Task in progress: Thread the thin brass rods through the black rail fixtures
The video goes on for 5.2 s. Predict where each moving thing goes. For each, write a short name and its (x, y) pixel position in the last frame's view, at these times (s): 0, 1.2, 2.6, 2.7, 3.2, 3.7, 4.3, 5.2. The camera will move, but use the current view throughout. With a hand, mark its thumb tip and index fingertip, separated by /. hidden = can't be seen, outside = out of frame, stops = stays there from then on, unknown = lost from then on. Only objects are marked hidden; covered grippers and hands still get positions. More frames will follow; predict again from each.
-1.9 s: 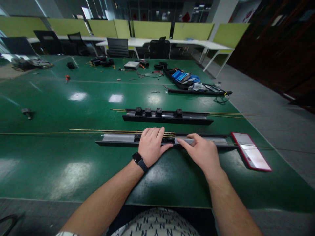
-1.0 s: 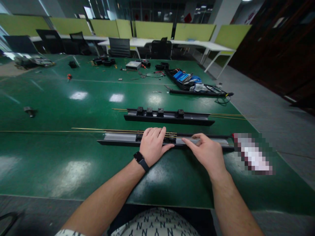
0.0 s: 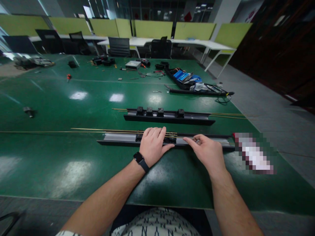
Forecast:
thin brass rod: (200, 138) (211, 139) (226, 140) (227, 140) (235, 141) (244, 142) (222, 123) (193, 123)
left hand: (174, 145)/(167, 129) (174, 145)/(167, 129) (174, 145)/(167, 129) (174, 145)/(167, 129) (174, 145)/(167, 130) (174, 145)/(167, 130) (173, 146)/(166, 130) (172, 146)/(163, 135)
right hand: (184, 137)/(192, 142) (188, 137)/(196, 143) (197, 138)/(205, 143) (198, 138)/(206, 143) (204, 138)/(212, 143) (213, 138)/(221, 142) (184, 120)/(193, 126) (147, 118)/(158, 124)

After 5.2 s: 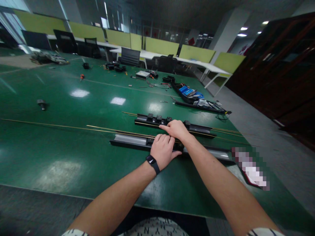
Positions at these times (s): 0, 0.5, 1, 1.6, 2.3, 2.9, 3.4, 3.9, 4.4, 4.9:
thin brass rod: (196, 135) (183, 132) (171, 132) (180, 133) stops
thin brass rod: (94, 130) (94, 130) (94, 130) (94, 130) (94, 130) (96, 131) (98, 131) (99, 131) (103, 131) (107, 132)
left hand: (181, 153)/(174, 142) (182, 151)/(175, 139) (179, 148)/(177, 136) (182, 152)/(176, 136) (183, 152)/(178, 136) stops
right hand: (159, 125)/(167, 131) (152, 128)/(153, 128) (137, 128)/(135, 122) (193, 130)/(192, 129) (188, 142)/(186, 146) (187, 140)/(186, 145) (186, 140)/(187, 146) (190, 140)/(188, 145) (195, 141)/(194, 148) (198, 142)/(198, 149)

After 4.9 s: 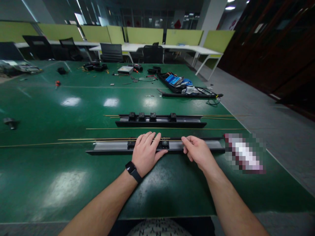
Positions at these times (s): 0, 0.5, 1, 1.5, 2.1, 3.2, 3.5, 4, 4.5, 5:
thin brass rod: (83, 142) (86, 142) (86, 142) (89, 142) (90, 142) (88, 143) (88, 143) (88, 143) (88, 143) (93, 142)
right hand: (181, 136)/(183, 144) (186, 136)/(188, 145) (181, 139)/(182, 142) (188, 138)/(188, 141) (188, 139)/(188, 142) (225, 149)/(242, 137) (220, 149)/(238, 138) (223, 149)/(241, 136) (172, 144)/(174, 142) (175, 141)/(175, 142)

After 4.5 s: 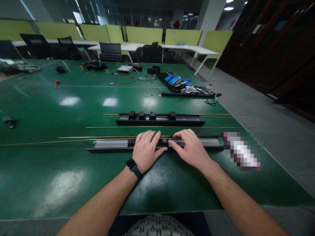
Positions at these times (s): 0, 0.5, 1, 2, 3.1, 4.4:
thin brass rod: (90, 140) (94, 139) (99, 139) (111, 138) (124, 138) (132, 137)
right hand: (171, 141)/(173, 139) (175, 138)/(175, 140) (177, 139)/(177, 140) (179, 140)/(179, 138) (180, 141)/(181, 137) (179, 139)/(178, 139)

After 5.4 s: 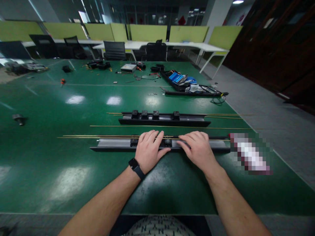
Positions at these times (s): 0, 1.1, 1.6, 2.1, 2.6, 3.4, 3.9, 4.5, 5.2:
thin brass rod: (145, 137) (153, 137) (158, 137) (160, 138) (162, 137) (167, 137) (171, 138) (174, 137) (180, 138)

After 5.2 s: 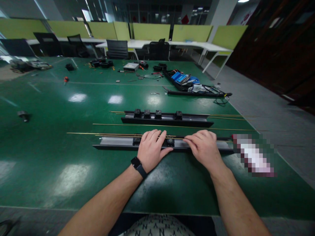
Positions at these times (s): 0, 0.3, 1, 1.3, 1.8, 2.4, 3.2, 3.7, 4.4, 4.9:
thin brass rod: (183, 138) (185, 138) (190, 138) (192, 138) (196, 138) (200, 139) (204, 139) (207, 139) (211, 139) (214, 139)
right hand: (186, 139)/(185, 140) (187, 141)/(187, 138) (188, 139)/(189, 140) (185, 141)/(186, 138) (191, 140)/(193, 139) (191, 139)/(193, 140) (191, 140)/(193, 141) (189, 139)/(191, 140) (190, 139)/(194, 142) (187, 139)/(191, 141)

